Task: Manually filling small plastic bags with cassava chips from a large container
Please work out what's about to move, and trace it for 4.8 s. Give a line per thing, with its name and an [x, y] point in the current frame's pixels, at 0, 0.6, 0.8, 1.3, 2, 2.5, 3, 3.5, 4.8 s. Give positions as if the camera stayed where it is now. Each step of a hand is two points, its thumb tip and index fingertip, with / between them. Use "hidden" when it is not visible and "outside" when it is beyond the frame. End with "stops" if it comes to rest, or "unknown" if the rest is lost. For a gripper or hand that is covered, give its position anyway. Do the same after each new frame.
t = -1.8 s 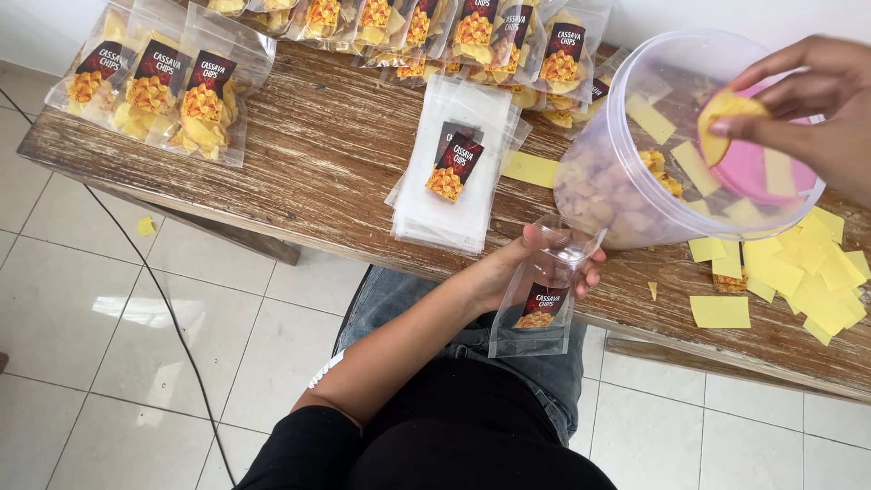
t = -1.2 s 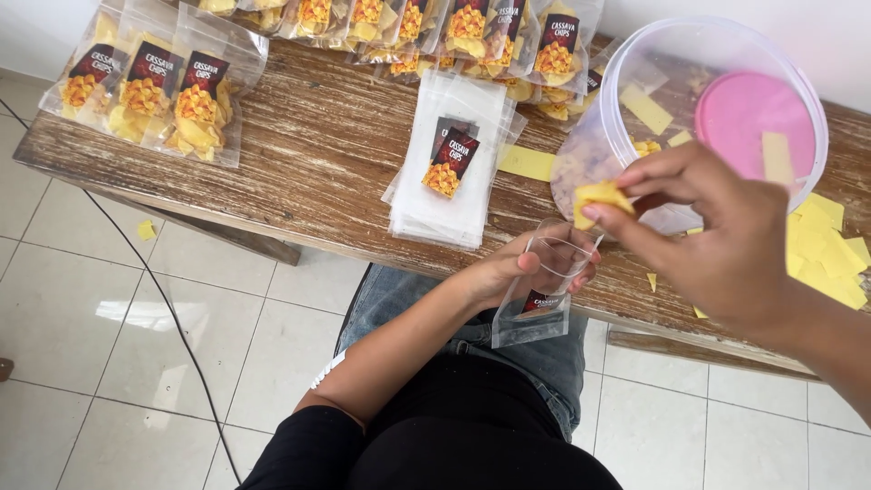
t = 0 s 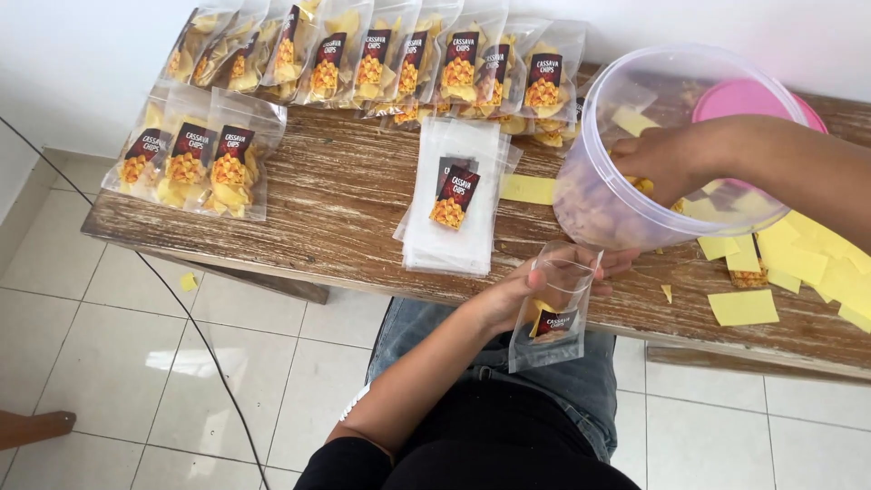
clear labeled cassava chips bag: [554, 310] [555, 312] [554, 311] [548, 312] [542, 315] [539, 315] [539, 316] stops
yellow cassava chips: hidden hidden hidden hidden [665, 162] [673, 136] [608, 222] [568, 274] [555, 295]
left hand: [537, 279]/[596, 279] [543, 275]/[597, 278] [544, 274]/[597, 279] [544, 275]/[596, 280] [537, 276]/[592, 282] [534, 275]/[589, 282] [525, 283]/[593, 292] [535, 301]/[603, 297] [539, 295]/[611, 286]
right hand: [652, 204]/[602, 177] [636, 218]/[626, 209] [649, 202]/[629, 204] [664, 197]/[644, 206] [674, 183]/[656, 157] [682, 142]/[676, 117] [634, 234]/[606, 202] [591, 284]/[572, 258] [582, 280]/[557, 264]

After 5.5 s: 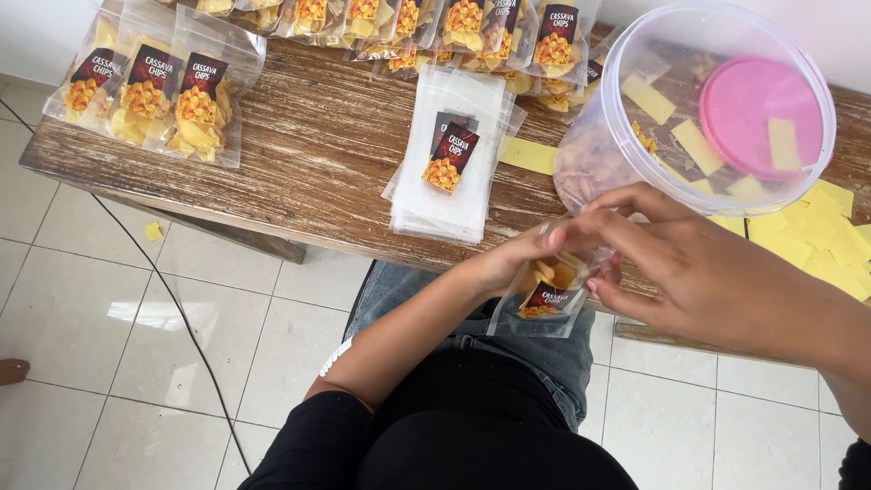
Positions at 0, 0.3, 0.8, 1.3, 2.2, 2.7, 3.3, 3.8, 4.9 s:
clear labeled cassava chips bag: [547, 286] [547, 270] [561, 267] [588, 231] [583, 224] [573, 224] [576, 229] [583, 234] [590, 243]
large translucent chip container: [693, 117] [693, 117] [718, 84] [711, 81] stops
yellow cassava chips: [557, 272] [552, 249] [565, 247] [595, 209] hidden hidden hidden hidden hidden
left hand: [563, 234]/[620, 223] [562, 203]/[604, 235] [571, 196]/[623, 233] [566, 149]/[650, 177] [563, 187]/[632, 192] [548, 189]/[623, 192] [558, 199]/[625, 197] [574, 210]/[617, 202] [584, 225]/[622, 217]
right hand: [594, 294]/[570, 231] [627, 240]/[643, 188] [669, 162]/[701, 105] [629, 187]/[626, 168] [682, 121]/[668, 113] [670, 174]/[635, 135] [663, 185]/[622, 148] [707, 121]/[677, 121] [745, 135]/[717, 100]

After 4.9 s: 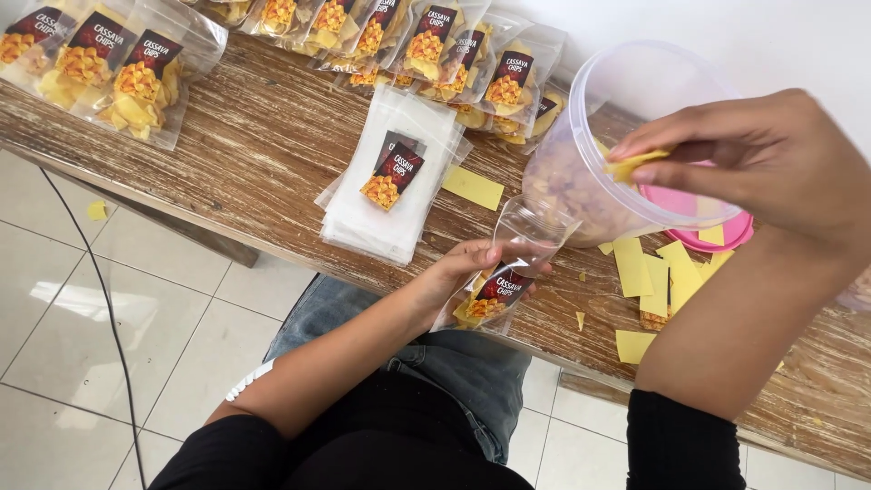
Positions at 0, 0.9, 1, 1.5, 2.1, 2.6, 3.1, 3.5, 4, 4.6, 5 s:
yellow cassava chips: [634, 166] [525, 225] [521, 224] [517, 239] [511, 251] [503, 258] [501, 244] [498, 234] [498, 236] stops
yellow cassava chips: hidden hidden hidden hidden hidden hidden hidden hidden hidden [621, 151] [665, 89]
left hand: [499, 255]/[543, 255] [499, 262]/[541, 254] [499, 262]/[544, 253] [498, 270]/[546, 251] [496, 269]/[546, 256] [490, 272]/[537, 265] [489, 260]/[537, 247] [487, 246]/[532, 232] [486, 247]/[532, 235] [487, 247]/[534, 237] [487, 255]/[531, 246]
right hand: [644, 187]/[621, 151] [555, 227]/[523, 225] [555, 226]/[521, 230] [548, 237]/[528, 235] [606, 171]/[608, 156] [640, 198]/[596, 152] [596, 232]/[569, 200] [582, 243]/[556, 194] [605, 197]/[596, 192] [617, 159]/[601, 146] [660, 104]/[660, 53]

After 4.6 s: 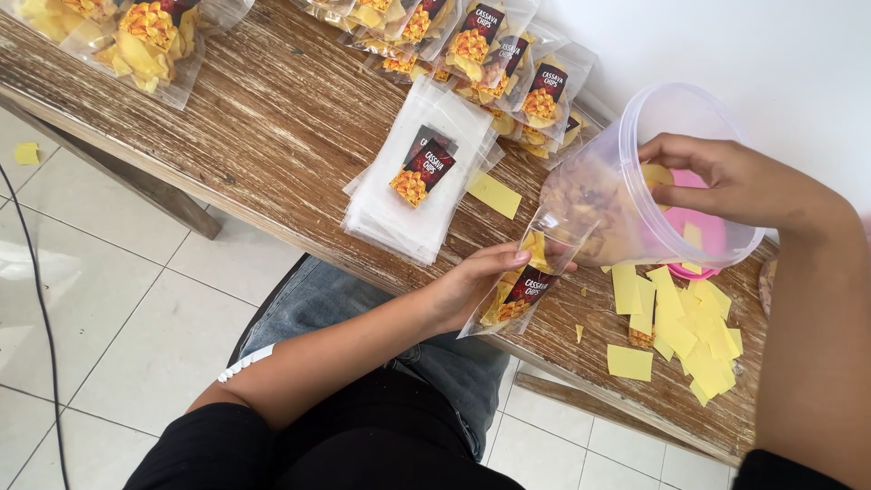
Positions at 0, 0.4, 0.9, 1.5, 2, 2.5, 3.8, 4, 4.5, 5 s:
clear labeled cassava chips bag: [528, 276] [531, 280] [546, 289] [543, 289] [531, 287] [536, 291] [516, 283] stops
yellow cassava chips: [535, 249] [537, 253] [546, 279] hidden hidden hidden hidden hidden hidden hidden
yellow cassava chips: [653, 181] [718, 134] [636, 226] [551, 276] [544, 272] [539, 279] [519, 269] [518, 269] [520, 272] [520, 262]
left hand: [527, 259]/[564, 252] [527, 267]/[560, 260] [545, 293]/[568, 286] [537, 292]/[567, 278] [523, 280]/[557, 280] [524, 280]/[560, 281] [509, 252]/[553, 269] [509, 253]/[552, 270] [512, 254]/[562, 267] [517, 239]/[562, 250]
right hand: [651, 189]/[632, 173] [710, 147]/[720, 99] [644, 248]/[641, 202] [634, 236]/[620, 212] [608, 302]/[594, 259] [587, 285]/[569, 265] [606, 226]/[592, 228] [610, 249]/[597, 242] [611, 217]/[600, 207] [605, 248]/[593, 238]

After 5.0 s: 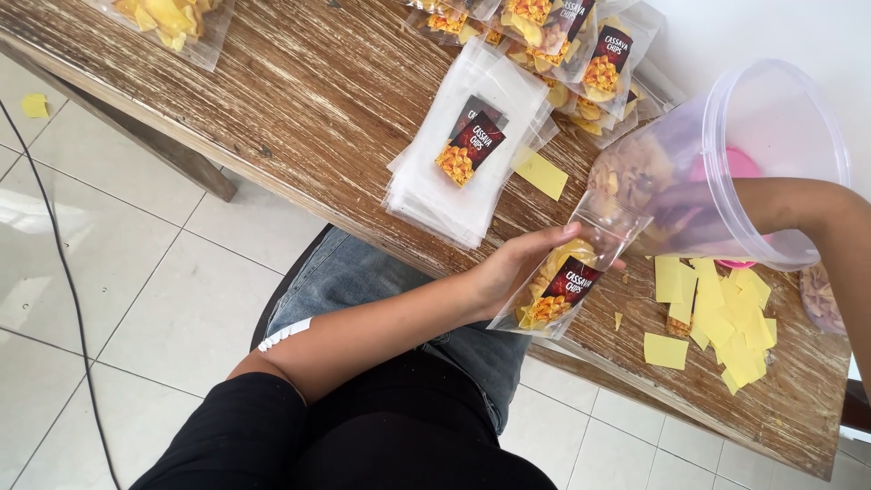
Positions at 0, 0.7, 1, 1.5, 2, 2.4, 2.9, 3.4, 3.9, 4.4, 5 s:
clear labeled cassava chips bag: [569, 274] [568, 271] [568, 272] [566, 270] [565, 270] [564, 270] [561, 272] [571, 284] stops
yellow cassava chips: hidden hidden hidden hidden hidden hidden hidden [838, 133] [676, 230] [622, 254] [596, 270]
left hand: [577, 229]/[620, 241] [575, 224]/[617, 234] [574, 225]/[610, 240] [575, 223]/[618, 236] [572, 225]/[618, 235] [571, 225]/[616, 239] [568, 226]/[616, 239] [581, 270]/[620, 265] [588, 290]/[628, 270] [580, 287]/[618, 266] [568, 285]/[613, 269]
right hand: [661, 238]/[643, 225] [671, 236]/[632, 228] [670, 231]/[640, 204] [666, 243]/[642, 208] [680, 227]/[643, 218] [719, 219]/[669, 210] [721, 241]/[661, 232] [811, 162]/[803, 116] [669, 260]/[644, 230] [649, 262]/[613, 235] [663, 241]/[610, 241]

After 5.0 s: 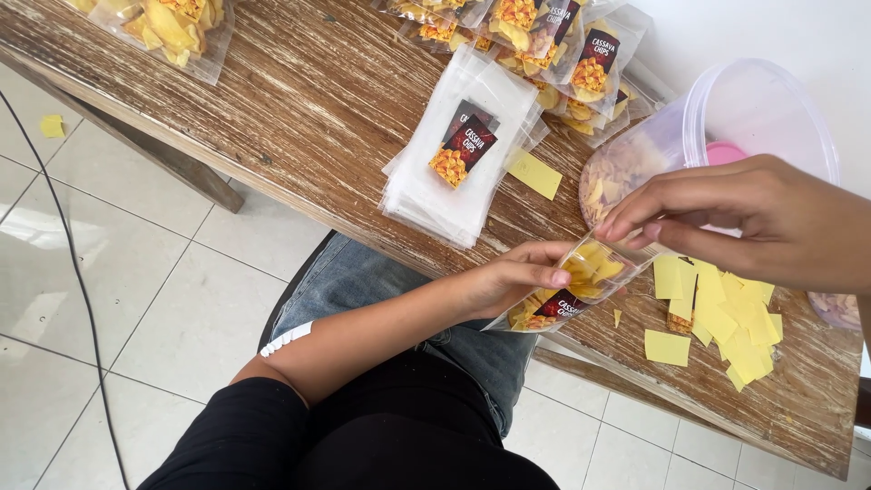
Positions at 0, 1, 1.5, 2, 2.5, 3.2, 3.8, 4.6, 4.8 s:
clear labeled cassava chips bag: [569, 287] [560, 272] [568, 285] [566, 283] [563, 283] [560, 285] [566, 290] stops
yellow cassava chips: [595, 267] [574, 240] [583, 265] [576, 262] [575, 261] [574, 263] [583, 270] hidden hidden
yellow cassava chips: hidden hidden hidden hidden hidden [746, 172] [678, 225] [619, 263] [604, 277]
left hand: [566, 282]/[611, 266] [540, 217]/[609, 246] [572, 270]/[616, 254] [562, 270]/[613, 246] [557, 267]/[614, 249] [560, 266]/[618, 246] [565, 278]/[619, 254] [565, 286]/[614, 255] [563, 287]/[611, 260]
right hand: [655, 235]/[604, 237] [632, 238]/[616, 221] [647, 248]/[610, 228] [651, 240]/[616, 230] [660, 221]/[641, 221] [757, 182]/[729, 175] [705, 232]/[663, 216] [636, 283]/[592, 254] [642, 282]/[597, 256]

